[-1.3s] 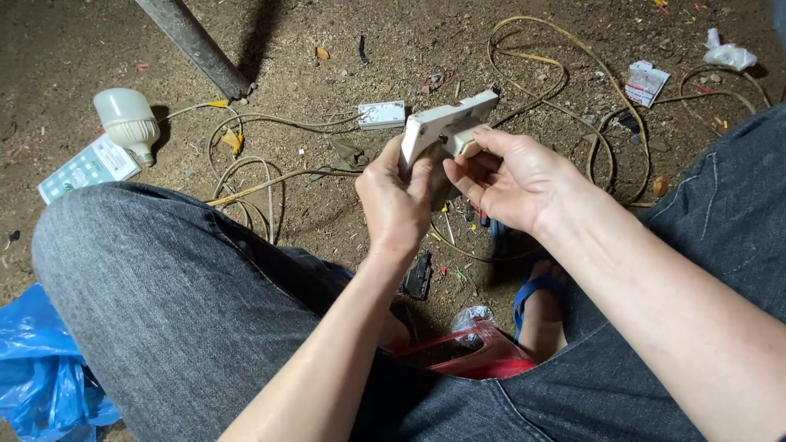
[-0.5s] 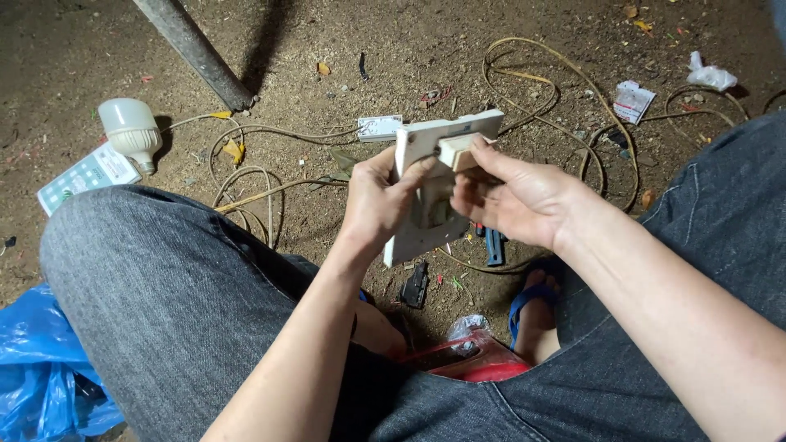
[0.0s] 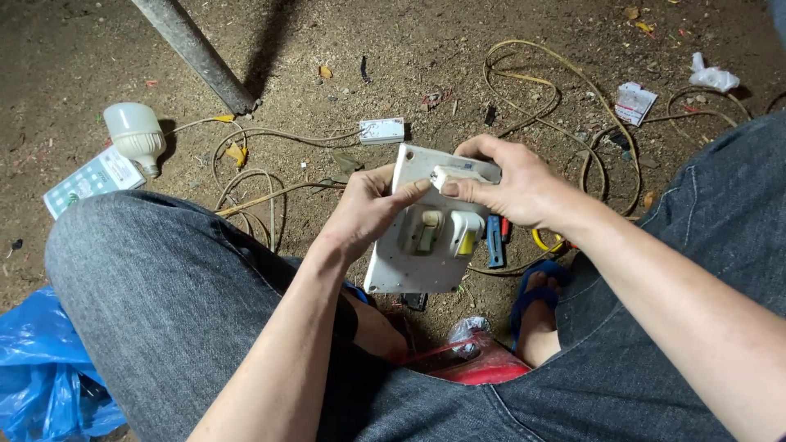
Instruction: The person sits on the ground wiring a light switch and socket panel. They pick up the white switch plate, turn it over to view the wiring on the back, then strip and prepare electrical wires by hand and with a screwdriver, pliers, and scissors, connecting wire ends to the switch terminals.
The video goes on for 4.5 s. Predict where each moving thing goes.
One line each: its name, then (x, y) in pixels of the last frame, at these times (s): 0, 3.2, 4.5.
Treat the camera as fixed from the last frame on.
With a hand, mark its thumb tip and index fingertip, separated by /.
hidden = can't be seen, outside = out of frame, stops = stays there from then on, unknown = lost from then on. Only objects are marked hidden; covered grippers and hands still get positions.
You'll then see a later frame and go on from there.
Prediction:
white switch panel: (430, 221) (364, 235) (364, 235)
left hand: (431, 183)/(426, 188) (401, 225)/(404, 224) (452, 230)/(436, 201)
right hand: (441, 185)/(455, 157) outside/(771, 150) (490, 203)/(479, 215)

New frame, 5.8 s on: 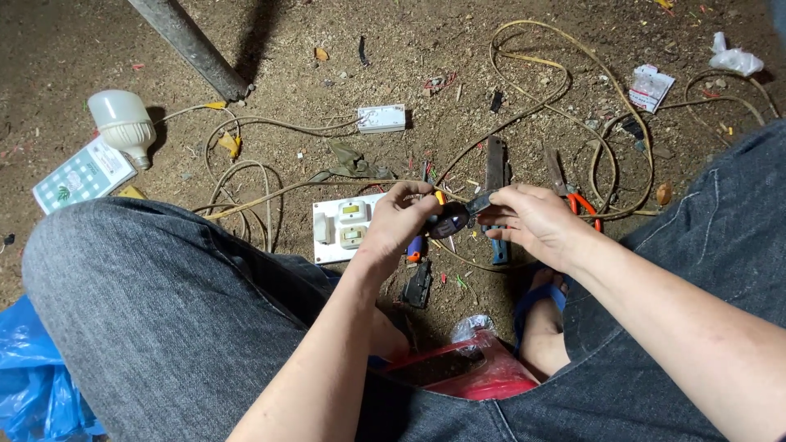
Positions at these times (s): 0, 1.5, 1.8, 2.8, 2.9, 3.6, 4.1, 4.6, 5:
black electrical tape roll: (447, 220) (441, 236) (443, 238) (441, 257) (442, 258) (434, 266) (431, 263) (410, 253) (412, 255)
long yellowish cable: (540, 215) (540, 215) (540, 215) (540, 215) (540, 215) (540, 215) (540, 215) (519, 207) (511, 205)
left hand: (440, 203)/(430, 190) (449, 231)/(441, 221) (460, 243)/(453, 227) (466, 235)/(459, 246) (465, 237)/(458, 250) (453, 247)/(443, 222) (445, 232)/(443, 214) (417, 229)/(404, 227) (419, 237)/(408, 234)
right hand: (491, 198)/(492, 197) (487, 212)/(487, 207) (487, 215)/(486, 212) (484, 224)/(483, 222) (483, 226)/(482, 224) (477, 228)/(476, 224) (481, 217)/(478, 216) (532, 204)/(526, 213) (536, 201)/(529, 206)

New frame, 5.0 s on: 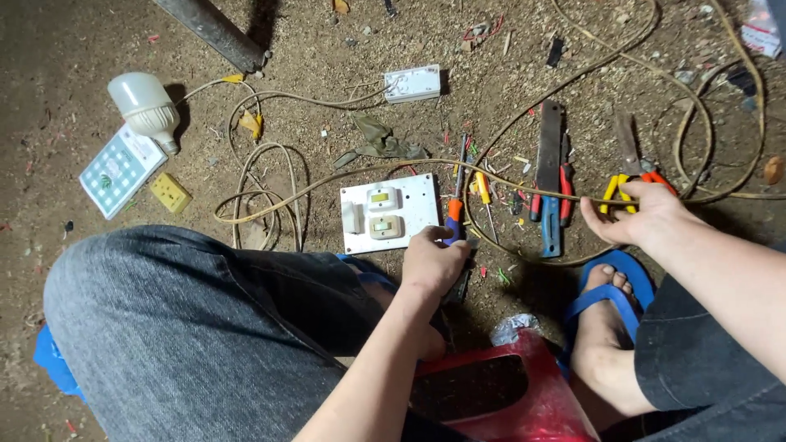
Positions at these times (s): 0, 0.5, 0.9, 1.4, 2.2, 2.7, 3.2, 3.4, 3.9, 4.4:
black electrical tape roll: (457, 266) (461, 268) (464, 271) (452, 257) (434, 264) (435, 276) (458, 273) (470, 268) (476, 272) (485, 289)
long yellowish cable: (592, 201) (606, 201) (610, 205) (546, 246) (695, 112) (612, 212) stops
left hand: (466, 246)/(453, 238) (469, 248)/(455, 240) (468, 247)/(459, 236) (458, 229)/(451, 217) (423, 242)/(424, 230) (432, 266)/(422, 243) (449, 271)/(438, 238) (459, 269)/(445, 233) (467, 274)/(451, 236) (479, 277)/(463, 238)
right hand: (628, 184)/(617, 190) (639, 186)/(623, 195) (637, 200)/(622, 193) (556, 232)/(551, 231) outside (509, 194)/(480, 234) (473, 261)/(480, 254) (477, 260)/(479, 255) (485, 263)/(488, 256) (496, 258)/(498, 254)

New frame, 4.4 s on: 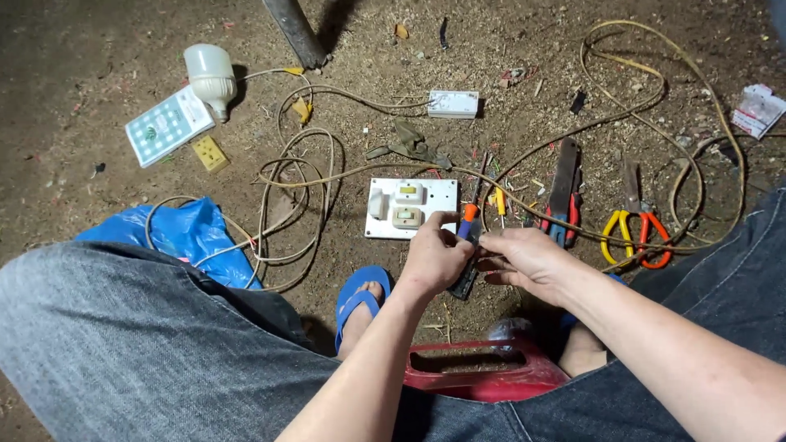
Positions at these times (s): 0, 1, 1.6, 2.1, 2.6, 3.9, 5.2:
black electrical tape roll: (468, 262) (470, 256) (482, 276) (506, 272) (503, 268) (506, 202) hidden
beige cable with red and black splice: (252, 242) (252, 242) (252, 242) (263, 236) (259, 230) (542, 150) (598, 161)
left hand: (465, 246)/(456, 220) (463, 240)/(455, 219) (381, 193)/(377, 195) (313, 266)/(299, 263) (316, 256)/(302, 261) (482, 69)/(485, 76) (523, 271)/(518, 270)
right hand: (480, 236)/(483, 239) (484, 262)/(482, 231) (478, 277)/(477, 258) (502, 267)/(507, 251) (501, 266)/(508, 250) (494, 197)/(485, 201) (560, 180)/(536, 198)

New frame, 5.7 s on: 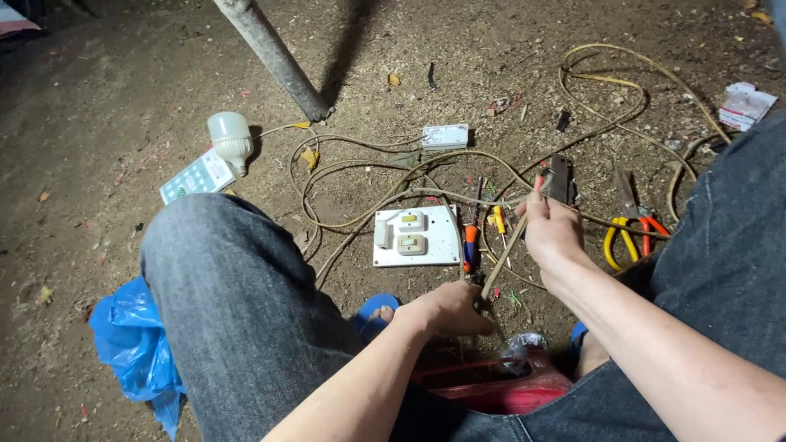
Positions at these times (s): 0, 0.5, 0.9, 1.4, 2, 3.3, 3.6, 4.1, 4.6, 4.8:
black electrical tape roll: hidden (493, 204) (486, 220) (504, 234) (500, 182) (481, 159) (479, 159) (461, 246) hidden hidden
beige cable with red and black splice: (540, 184) (476, 198) (465, 211) (487, 228) (495, 223) (493, 215) (468, 209) (469, 186) (180, 151) (513, 118)
left hand: (496, 334)/(484, 312) (442, 192)/(447, 193) (456, 199)/(464, 198) (483, 227)/(477, 209) (494, 218)/(499, 226) (411, 157)/(403, 131) (389, 104)/(388, 120) (363, 21)/(367, 35) (229, 62)/(230, 68) (306, 148)/(305, 160)
right hand: (540, 196)/(518, 219) (490, 211)/(482, 234) (465, 228)/(470, 237) (514, 192)/(498, 204) (489, 155)/(479, 149) (465, 174)/(456, 167) (478, 151)/(457, 142) (455, 264)/(456, 259) (644, 50)/(617, 60) (630, 107)/(607, 123)

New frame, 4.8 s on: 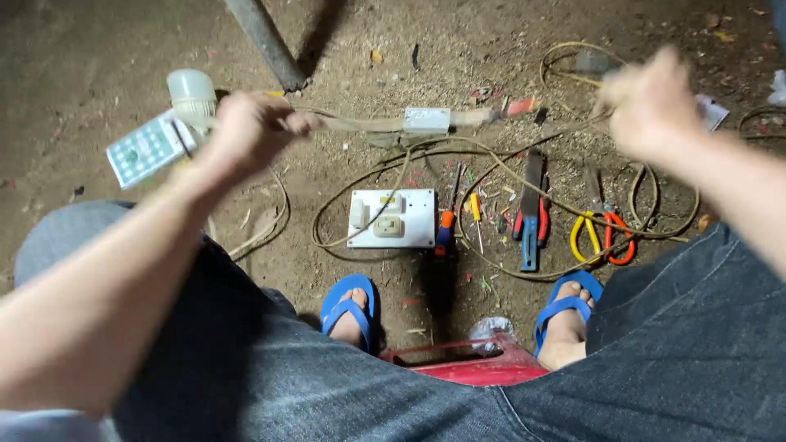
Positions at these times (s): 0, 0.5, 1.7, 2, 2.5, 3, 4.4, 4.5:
black electrical tape roll: hidden hidden (494, 227) (487, 228) (481, 248) stops
beige cable with red and black splice: (516, 109) (441, 199) (448, 214) (450, 216) (447, 237) stops
left hand: (304, 122)/(301, 135) (299, 245)/(293, 246) (420, 202)/(412, 214) (428, 209)/(419, 216) (432, 234)/(430, 220) (438, 232)/(429, 212) (444, 242)/(440, 211) (445, 243)/(441, 211)
right hand: (626, 108)/(603, 122) (522, 218)/(523, 216) (473, 211)/(476, 215) (472, 222)/(473, 220) (465, 243)/(467, 241) (470, 232)/(471, 242) (454, 239)/(455, 236) (455, 240)/(456, 238)

